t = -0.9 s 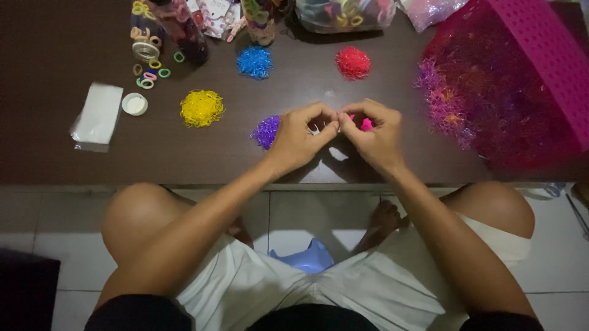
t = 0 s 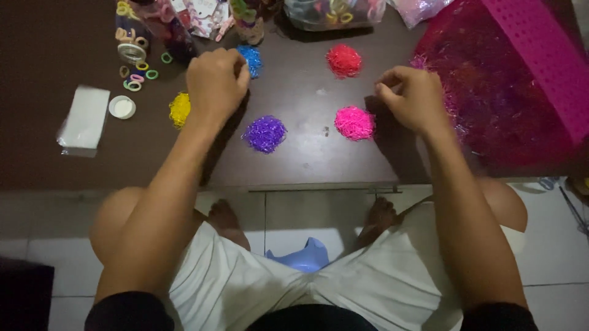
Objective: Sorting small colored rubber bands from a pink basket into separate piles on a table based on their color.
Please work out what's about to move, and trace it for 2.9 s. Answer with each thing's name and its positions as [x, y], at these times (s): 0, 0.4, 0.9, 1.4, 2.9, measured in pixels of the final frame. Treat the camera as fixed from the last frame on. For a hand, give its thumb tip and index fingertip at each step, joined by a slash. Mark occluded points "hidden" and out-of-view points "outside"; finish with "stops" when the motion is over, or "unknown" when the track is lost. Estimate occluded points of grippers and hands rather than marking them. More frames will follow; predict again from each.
small red rubber band: [377, 85] [358, 55] hidden hidden hidden
left hand: [241, 66]/[240, 68] [251, 71]/[246, 60] [287, 142]/[285, 122] [283, 144]/[284, 121] [276, 135]/[280, 91]
right hand: [379, 86]/[377, 86] [358, 61]/[357, 49] [449, 68]/[435, 58] [411, 83]/[413, 78] [330, 134]/[334, 105]

